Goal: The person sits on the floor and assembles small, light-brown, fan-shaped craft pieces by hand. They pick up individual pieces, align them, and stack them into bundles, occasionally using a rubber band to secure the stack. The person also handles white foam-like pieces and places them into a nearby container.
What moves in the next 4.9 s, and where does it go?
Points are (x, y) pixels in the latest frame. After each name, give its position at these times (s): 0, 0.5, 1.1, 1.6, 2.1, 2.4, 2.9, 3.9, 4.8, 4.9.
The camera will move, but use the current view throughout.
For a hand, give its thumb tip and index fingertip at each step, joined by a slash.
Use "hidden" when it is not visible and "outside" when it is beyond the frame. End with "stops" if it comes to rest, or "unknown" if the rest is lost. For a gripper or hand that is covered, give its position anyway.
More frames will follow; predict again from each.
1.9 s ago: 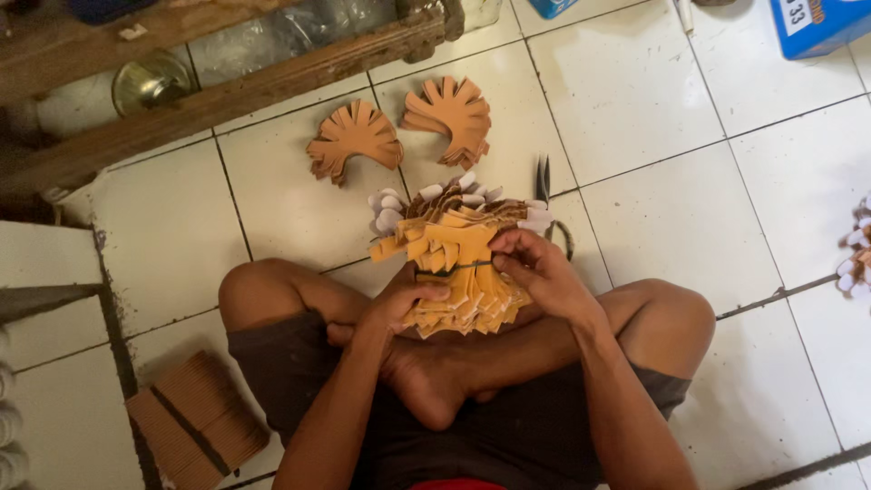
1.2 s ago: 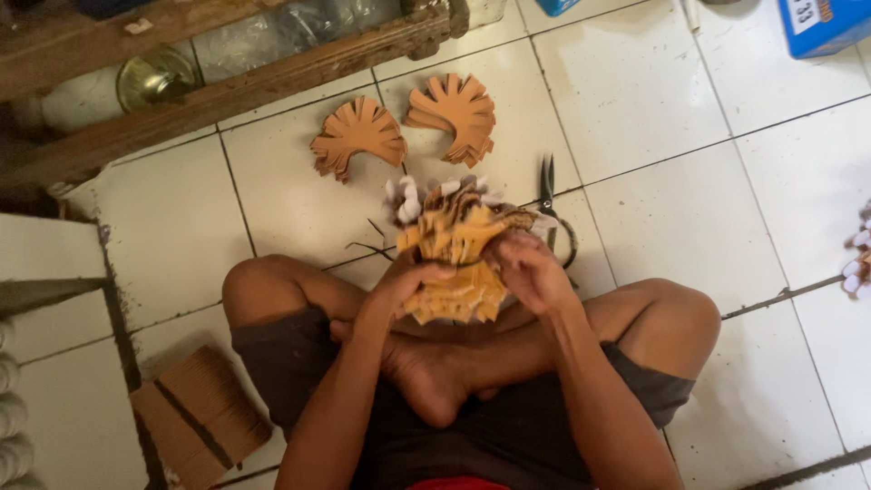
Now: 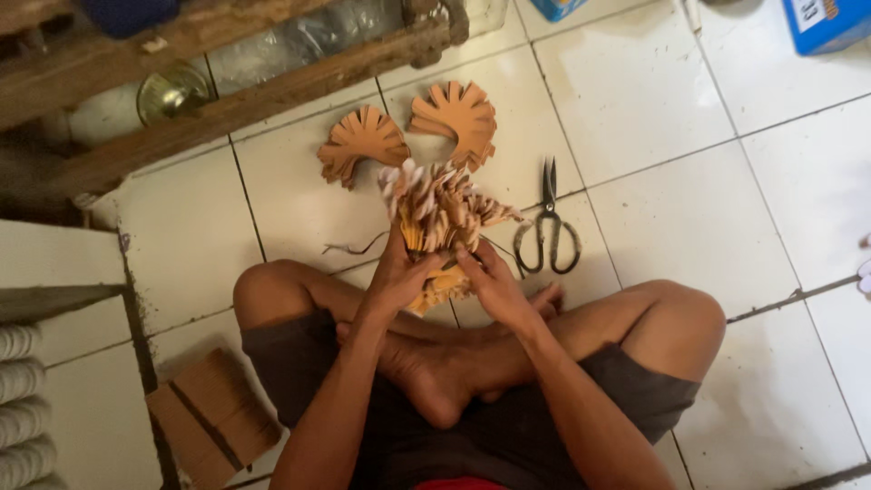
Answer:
bundle of tan cut-out pieces with white tabs: (438, 229) (452, 252) (457, 252) (451, 252) stops
black tie string: (357, 249) (451, 259) (483, 258) (467, 281) (341, 274) (338, 273) (308, 248) stops
left hand: (442, 255)/(421, 204) (422, 261)/(388, 243) (454, 276)/(452, 274) (439, 282)/(427, 283) (139, 307)/(129, 313) (447, 301)/(442, 266) (473, 308)/(465, 276) (480, 298)/(474, 272) (474, 300)/(473, 278) (472, 300)/(473, 277)
right hand: (463, 253)/(457, 239) (486, 264)/(482, 252) (524, 239)/(517, 232) (613, 266)/(592, 248) (520, 270)/(531, 268) (522, 277)/(530, 274) (466, 253)/(492, 243) (486, 246)/(501, 232) (473, 264)/(484, 263) (478, 257)/(483, 251)

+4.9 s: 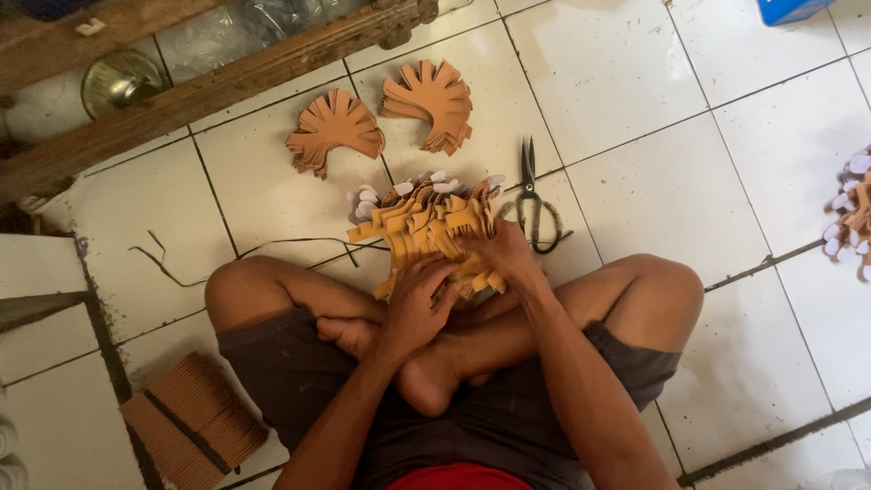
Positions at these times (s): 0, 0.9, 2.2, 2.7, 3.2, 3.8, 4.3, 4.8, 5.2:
bundle of tan cut-out pieces with white tabs: (429, 234) (432, 234) (427, 262) (427, 262) (427, 262) (427, 262) (427, 262) (423, 241) (419, 242)
flat stack of tan cut-out pieces: hidden hidden (524, 217) (296, 201) (107, 225) (139, 222) stops
left hand: (457, 286)/(456, 263) (454, 284)/(452, 264) (474, 294)/(465, 253) (231, 209)/(215, 203) (365, 233)/(350, 207) (366, 212)/(354, 186) (371, 244)/(371, 234) (418, 258)/(395, 250) (421, 254)/(397, 249)
right hand: (460, 242)/(465, 236) (474, 237)/(483, 220) (501, 243)/(515, 208) (325, 229)/(313, 192) (164, 231)/(122, 215) (198, 216)/(168, 176) (503, 233)/(503, 223) (452, 257)/(463, 235) (469, 238)/(465, 224)

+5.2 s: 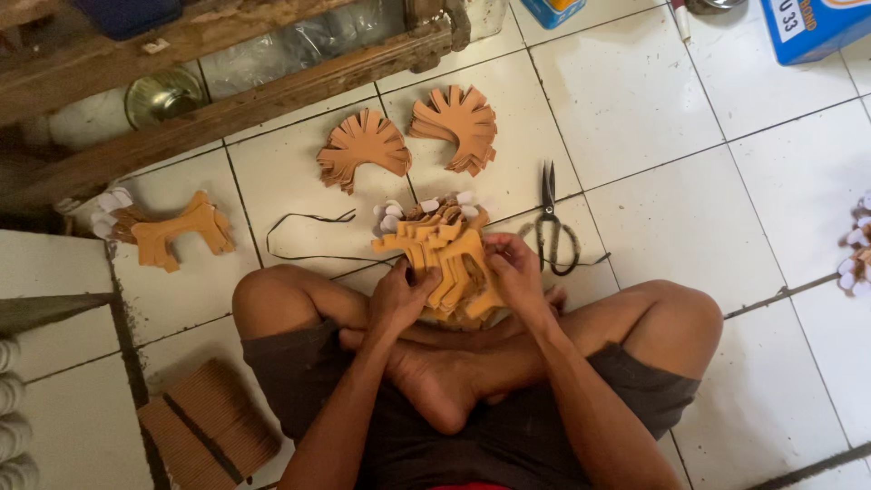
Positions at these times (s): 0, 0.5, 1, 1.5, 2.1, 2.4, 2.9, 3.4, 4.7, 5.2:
loose stack of tan cut-out pieces: hidden hidden hidden hidden (483, 237) (500, 229) (558, 205) (642, 193) stops
left hand: (440, 271)/(415, 264) (437, 272)/(417, 267) (419, 271)/(415, 260) (428, 269)/(427, 258) (433, 267)/(428, 258) (438, 274)/(429, 263) (433, 268)/(423, 265) (431, 271)/(403, 257) (419, 263)/(407, 257) (399, 250)/(395, 254)
right hand: (486, 257)/(483, 243) (494, 244)/(491, 237) (438, 263)/(467, 227) (435, 276)/(473, 224) (471, 274)/(497, 222) (476, 255)/(496, 225) (534, 227)/(579, 179) (625, 201)/(694, 155) (450, 269)/(448, 262) (450, 270)/(449, 261)

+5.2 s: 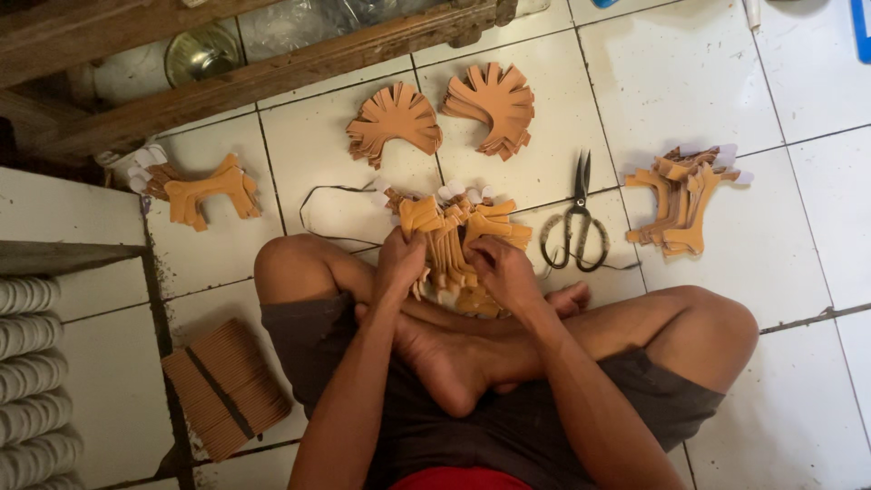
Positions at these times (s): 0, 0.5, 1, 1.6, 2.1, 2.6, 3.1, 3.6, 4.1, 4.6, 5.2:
bundle of tan cut-out pieces with white tabs: (456, 245) (459, 246) (460, 248) (462, 245) (486, 234) (493, 236) (484, 227) stops
thick stack of tan cut-out pieces: hidden hidden hidden hidden (424, 229) (393, 255) (303, 243) (219, 278) (391, 321) (428, 320) (448, 327)
left hand: (421, 230)/(417, 234) (438, 241)/(432, 242) (426, 235)/(425, 243) (437, 242)/(434, 246) (434, 239)/(434, 249) (407, 264)/(415, 264) (303, 259)/(287, 232) (246, 284)/(257, 272) (413, 323)/(436, 290) (437, 325)/(466, 303) (459, 324)/(485, 305)
right hand: (471, 255)/(471, 246) (472, 257)/(471, 247) (471, 256)/(470, 247) (471, 256)/(470, 248) (463, 256)/(446, 243) (436, 264)/(431, 243) (460, 247)/(460, 230) (463, 239)/(460, 226) (410, 295)/(400, 253) (466, 300)/(468, 269) (457, 301)/(473, 279)

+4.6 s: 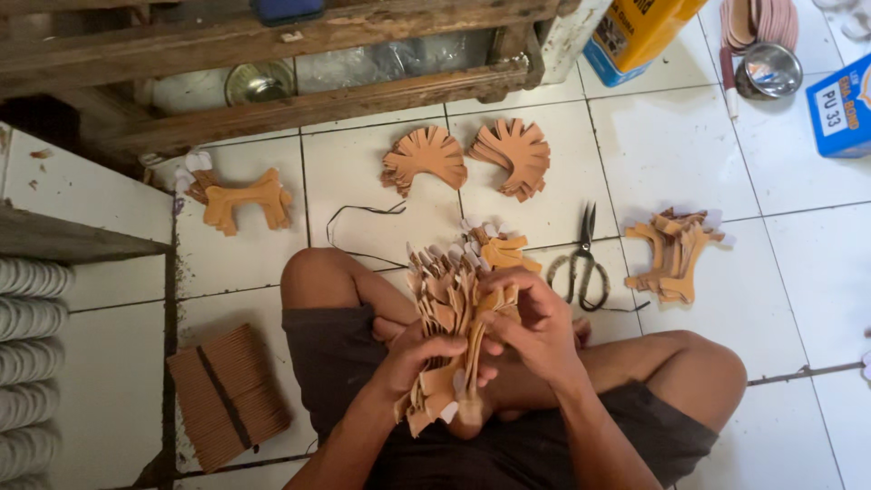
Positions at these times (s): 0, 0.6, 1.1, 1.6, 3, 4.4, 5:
thick stack of tan cut-out pieces: (449, 333) (467, 343) (476, 348) (472, 348) (475, 349) (476, 354) (479, 364)
left hand: (458, 339)/(483, 323) (478, 340)/(500, 327) (489, 347)/(507, 342) (482, 338)/(513, 330) (485, 338)/(499, 339) (489, 352)/(500, 347) (485, 369)/(497, 363)
right hand: (487, 318)/(492, 288) (478, 319)/(494, 299) (477, 335)/(481, 280) (489, 323)/(485, 283) (490, 322)/(496, 294) (486, 331)/(489, 315) (480, 353)/(482, 325)

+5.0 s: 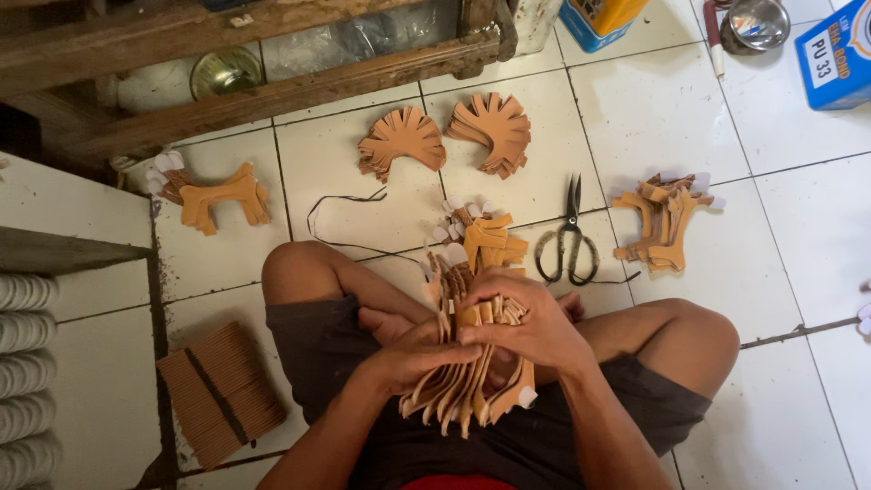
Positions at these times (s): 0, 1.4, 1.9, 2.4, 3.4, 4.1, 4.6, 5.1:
thick stack of tan cut-out pieces: (467, 347) (480, 312) (467, 317) (468, 317) (480, 329) (488, 332) (491, 338) (509, 336)
left hand: (473, 351)/(487, 345) (510, 318)/(517, 292) (499, 325)/(518, 305) (504, 320)/(518, 312) (509, 334)/(521, 309) (512, 329)/(530, 311) (523, 343)/(532, 325) (526, 352)/(524, 355)
right hand: (466, 335)/(466, 307) (469, 331)/(480, 255) (499, 328)/(504, 284) (509, 321)/(519, 265) (496, 330)/(507, 295) (497, 331)/(511, 278) (490, 329)/(493, 283) (491, 299)/(483, 276)

